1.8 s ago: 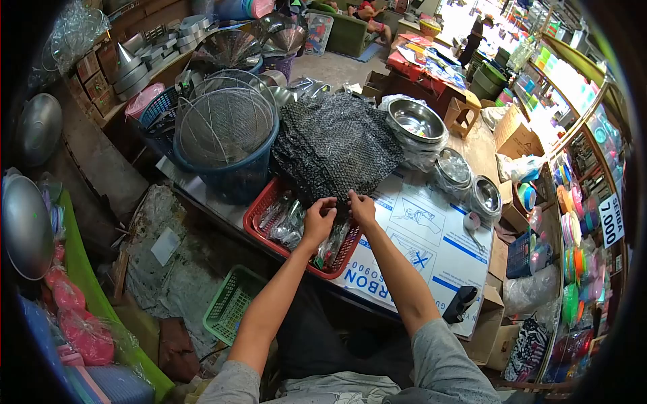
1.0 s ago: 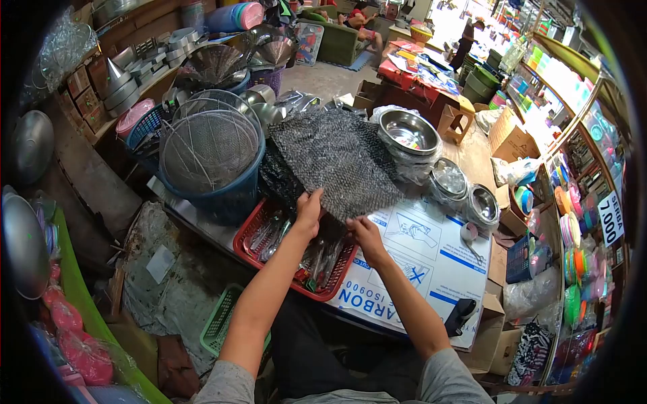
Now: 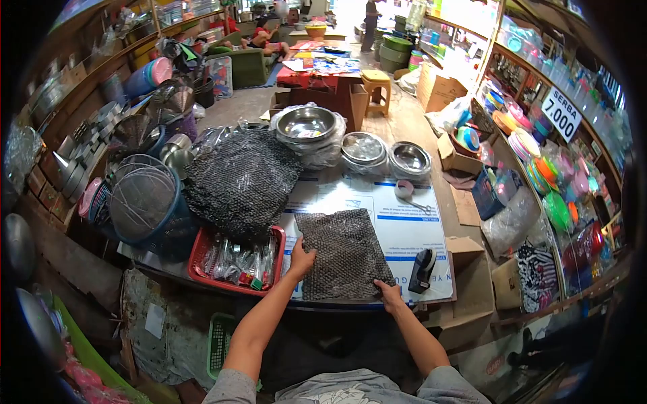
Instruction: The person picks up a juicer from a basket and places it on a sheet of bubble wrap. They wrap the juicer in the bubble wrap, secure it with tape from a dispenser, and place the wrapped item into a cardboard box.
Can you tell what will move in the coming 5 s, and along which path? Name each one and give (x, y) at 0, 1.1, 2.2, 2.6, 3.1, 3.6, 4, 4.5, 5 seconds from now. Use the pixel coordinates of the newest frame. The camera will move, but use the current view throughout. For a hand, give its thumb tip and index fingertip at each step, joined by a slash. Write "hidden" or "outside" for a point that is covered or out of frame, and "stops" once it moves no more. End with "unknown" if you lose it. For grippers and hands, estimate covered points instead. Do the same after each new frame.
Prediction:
blue plastic juicer: hidden hidden (248, 369) (248, 369) (248, 369) (246, 370) (230, 357) (215, 337) (320, 315)
left hand: (315, 249)/(304, 236) (344, 275)/(341, 258) (261, 327)/(255, 314) (236, 349)/(231, 345) (239, 368)/(242, 371) (242, 369)/(251, 377) (231, 364)/(236, 365) (208, 340)/(213, 332) (291, 311)/(300, 302)

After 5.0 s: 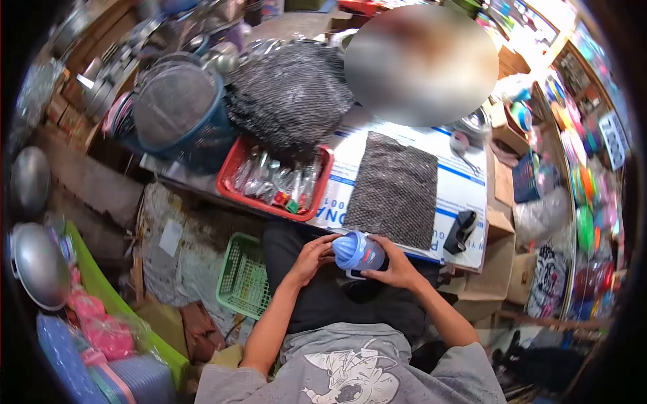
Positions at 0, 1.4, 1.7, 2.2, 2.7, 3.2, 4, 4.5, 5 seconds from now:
black bubble wrap sheet: (394, 190) (394, 190) (394, 190) (402, 189) (400, 195) (398, 203) (388, 207) (386, 209) (387, 212)
blue plastic juicer: (360, 254) (399, 222) (398, 220) (399, 220) (403, 223) (399, 224) hidden hidden hidden
left hand: (329, 243)/(339, 235) (379, 237)/(401, 217) (381, 237)/(405, 216) (383, 238)/(406, 215) (386, 234)/(408, 212) (396, 233)/(402, 213) (392, 211)/(391, 211) (388, 193)/(387, 195) (387, 188)/(389, 178)
right hand: (365, 275)/(371, 238) (402, 245)/(403, 236) (402, 241)/(404, 233) (402, 240)/(405, 232) (405, 244)/(413, 227) (408, 236)/(418, 220) (388, 242)/(399, 208) (383, 238)/(394, 207) (386, 237)/(397, 204)

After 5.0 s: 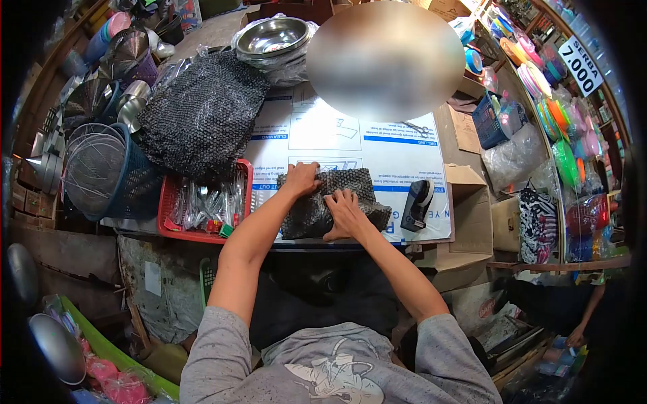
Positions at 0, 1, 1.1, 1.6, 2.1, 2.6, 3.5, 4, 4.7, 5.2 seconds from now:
black bubble wrap sheet: (332, 203) (331, 211) (332, 213) (331, 218) (330, 224) (327, 227) (326, 227) (332, 226) (340, 222) (333, 226)
left hand: (319, 182)/(319, 171) (335, 203)/(333, 199) (336, 207)/(334, 203) (328, 218)/(331, 211) (324, 228)/(329, 219) (316, 233)/(322, 223) (322, 225)/(326, 217) (320, 233)/(329, 223) stops
right hand: (327, 237)/(329, 199) (328, 236)/(332, 209) (331, 235)/(334, 209) (334, 241)/(338, 207) (332, 242)/(334, 214) (327, 245)/(328, 218) (329, 241)/(331, 216) (332, 244)/(333, 225) (405, 225)/(410, 215) (337, 229)/(336, 220)

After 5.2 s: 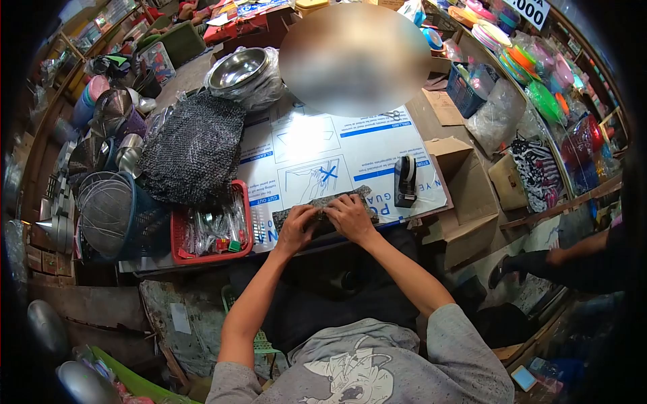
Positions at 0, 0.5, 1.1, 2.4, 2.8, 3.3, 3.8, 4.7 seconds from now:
right hand: (329, 217)/(326, 210) (326, 222)/(324, 214) (324, 225)/(321, 217) (417, 188)/(421, 186) (410, 188)/(416, 184) (409, 205)/(412, 204) (410, 206)/(409, 207) (410, 201)/(408, 204)

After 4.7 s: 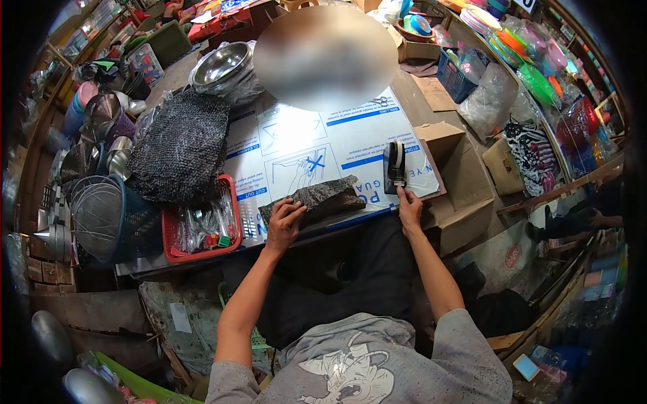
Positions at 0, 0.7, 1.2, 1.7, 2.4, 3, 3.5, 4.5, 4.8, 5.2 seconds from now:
strip of clear tape: (399, 185) (329, 203) (306, 201) (308, 198) (306, 199) (306, 201) (304, 202) (305, 206) stops
right hand: (399, 187)/(398, 190) (330, 209)/(329, 203) (306, 203)/(309, 208) (306, 204)/(320, 202) (309, 205)/(318, 207) (309, 200)/(311, 200) (305, 200)/(305, 198) (306, 207)/(313, 206) (309, 208)/(315, 208) (306, 209)/(316, 212)

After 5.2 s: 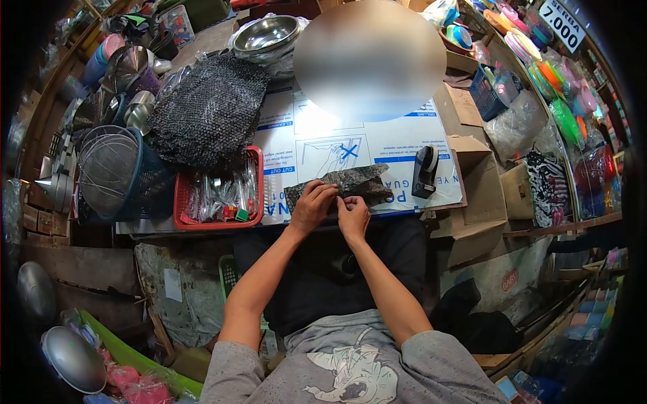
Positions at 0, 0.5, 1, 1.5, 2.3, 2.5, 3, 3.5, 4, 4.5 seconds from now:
black bubble wrap sheet: (338, 190) (341, 189) (327, 182) (332, 191) (336, 194) (331, 196) (336, 194) (324, 193) (328, 193) (323, 196)
left hand: (332, 198)/(333, 193) (331, 203)/(328, 199) (321, 201)/(306, 180) (331, 206)/(313, 196) (332, 204)/(317, 192) (330, 208)/(317, 198) (330, 207)/(321, 198) (320, 203)/(312, 193) (326, 212)/(326, 200) (324, 206)/(306, 178)
right hand: (338, 197)/(346, 201) (338, 199)/(345, 202) (338, 213)/(349, 182) (338, 214)/(349, 190) (348, 207)/(357, 195) (346, 209)/(353, 193) (344, 213)/(342, 197) (336, 213)/(333, 202) (331, 207)/(335, 199) (329, 199)/(337, 174)

